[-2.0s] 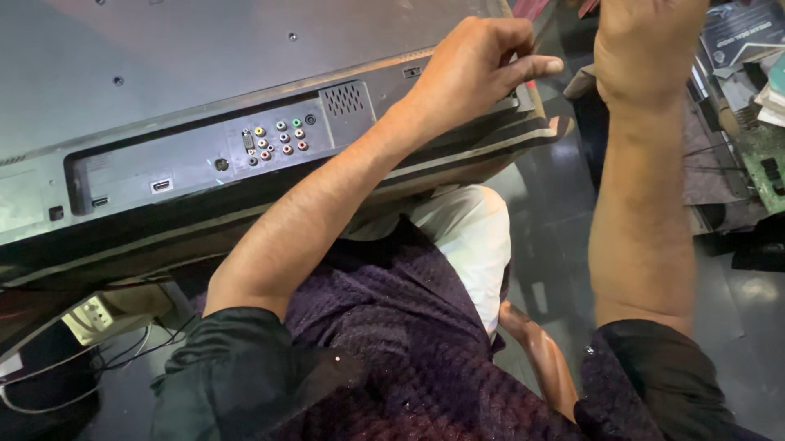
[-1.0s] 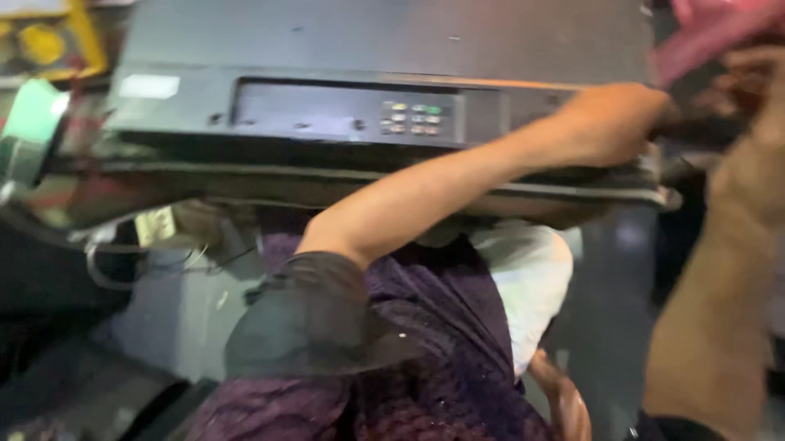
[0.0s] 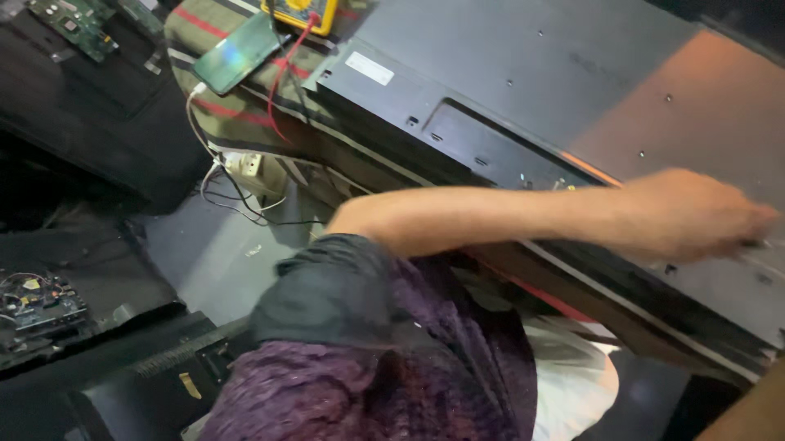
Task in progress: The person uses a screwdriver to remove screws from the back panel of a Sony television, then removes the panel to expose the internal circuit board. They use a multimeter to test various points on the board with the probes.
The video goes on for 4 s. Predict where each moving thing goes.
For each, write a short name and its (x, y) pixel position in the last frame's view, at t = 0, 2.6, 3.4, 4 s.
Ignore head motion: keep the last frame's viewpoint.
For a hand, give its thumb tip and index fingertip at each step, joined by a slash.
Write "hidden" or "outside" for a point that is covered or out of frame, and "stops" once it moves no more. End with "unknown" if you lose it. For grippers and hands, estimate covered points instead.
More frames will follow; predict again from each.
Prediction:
left hand: (748, 253)/(767, 237) (446, 164)/(470, 101) (421, 162)/(456, 91) (433, 153)/(463, 94)
right hand: outside (536, 86)/(566, 61) (688, 307)/(731, 240) (688, 308)/(724, 241)

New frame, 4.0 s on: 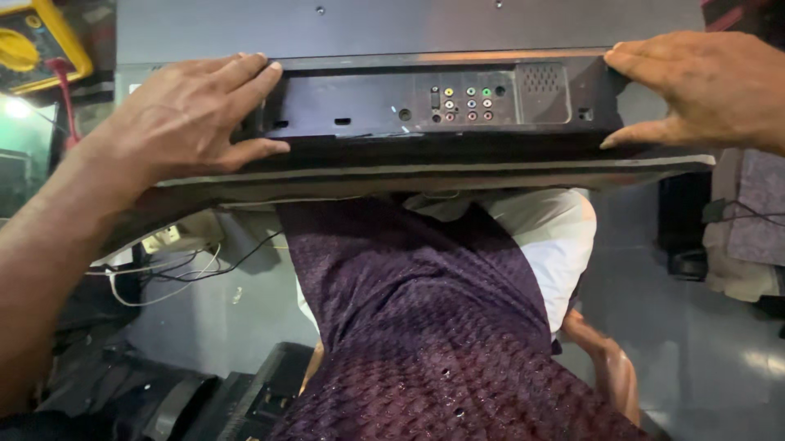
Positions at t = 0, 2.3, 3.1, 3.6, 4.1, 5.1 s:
long black TV back cover panel: (399, 100) hidden (586, 108) (566, 113) hidden hidden
left hand: (283, 150)/(269, 63) (412, 45)/outside (473, 33)/outside (437, 33)/outside (511, 15)/outside (236, 57)/(246, 42)
right hand: (615, 143)/(618, 53) (781, 114)/outside (590, 145)/(626, 143) (581, 133)/(605, 129) outside outside

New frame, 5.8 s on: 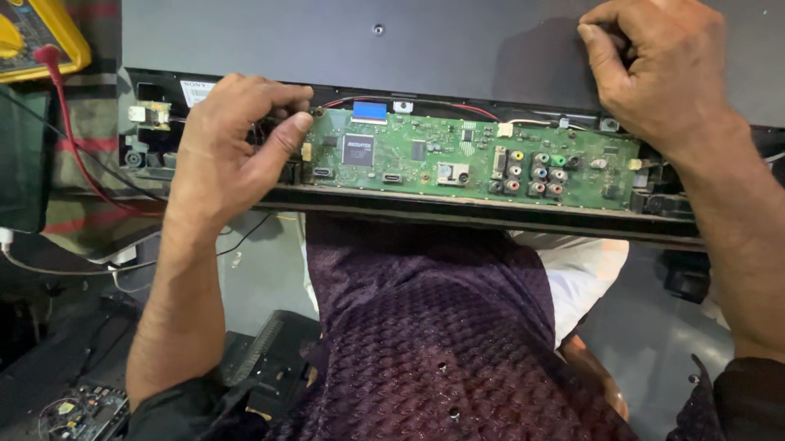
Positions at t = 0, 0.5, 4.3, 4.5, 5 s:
red test lead with probe: (76, 162) (76, 162) (332, 76) (331, 73) (405, 92)
black test lead with probe: (80, 149) (80, 149) (394, 48) (388, 49) (422, 71)
left hand: (307, 119)/(301, 99) (344, 192)/(322, 177) (153, 122)/(145, 102) (159, 121)/(158, 108) (199, 137)/(187, 118)
right hand: (593, 32)/(598, 36) (595, 31)/(600, 35) outside (571, 132)/(567, 91) (669, 46)/(667, 23)

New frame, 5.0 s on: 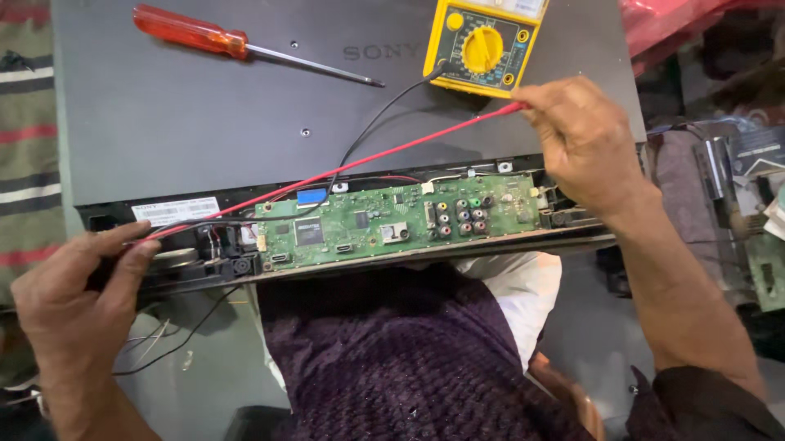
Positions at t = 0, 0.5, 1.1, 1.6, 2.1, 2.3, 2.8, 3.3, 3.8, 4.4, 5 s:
red test lead with probe: (337, 170) (327, 176) (328, 182) (312, 186) (338, 203) (333, 199) (331, 202) (288, 158) (285, 190) (271, 297) (386, 230)
black test lead with probe: (350, 149) (346, 156) (346, 160) (340, 162) (337, 165) (336, 164) (335, 171) (224, 186) (252, 197) (306, 318) (367, 222)
left hand: (147, 240)/(135, 224) (142, 274)/(123, 243) (132, 307)/(117, 281) (93, 312)/(79, 298) (139, 276)/(115, 259) (130, 275)/(110, 253) (135, 262)/(103, 241) (102, 240)/(77, 222) (140, 283)/(142, 232) (35, 150)/(66, 167) (159, 91)/(164, 107)
right hand: (526, 112)/(519, 98) (526, 84)/(515, 77) (529, 80)/(515, 72) (509, 91)/(500, 77) (504, 82)/(544, 18) (506, 83)/(537, 17) (479, 60)/(493, 44) unknown

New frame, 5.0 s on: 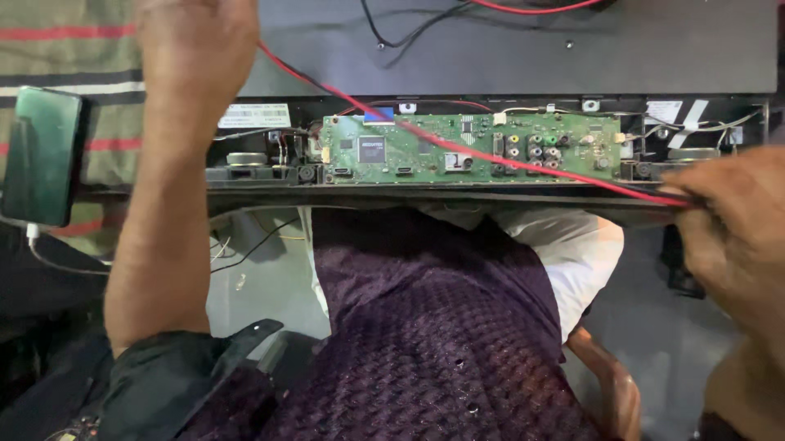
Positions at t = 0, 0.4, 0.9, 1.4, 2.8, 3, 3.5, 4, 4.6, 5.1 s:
red test lead with probe: (454, 147) (470, 247) (476, 72) (328, 48) (382, 68) (383, 66) (384, 64) (387, 64) (394, 50) (394, 51)
black test lead with probe: (435, 136) (469, 231) (473, 153) (584, 58) (513, 151) (511, 150) (505, 152) stops
left hand: outside (490, 142)/(527, 48) (427, 47)/(429, 38) outside (419, 100)/(424, 93) (420, 99)/(426, 92) (419, 99)/(426, 94) (421, 95)/(429, 94) (424, 85)/(428, 91) (425, 87)/(430, 91)
right hand: (653, 206)/(672, 191) (490, 207)/(519, 151) (477, 107)/(491, 59) (560, 51)/(566, 38) (472, 139)/(473, 121) (467, 140)/(468, 121) stops

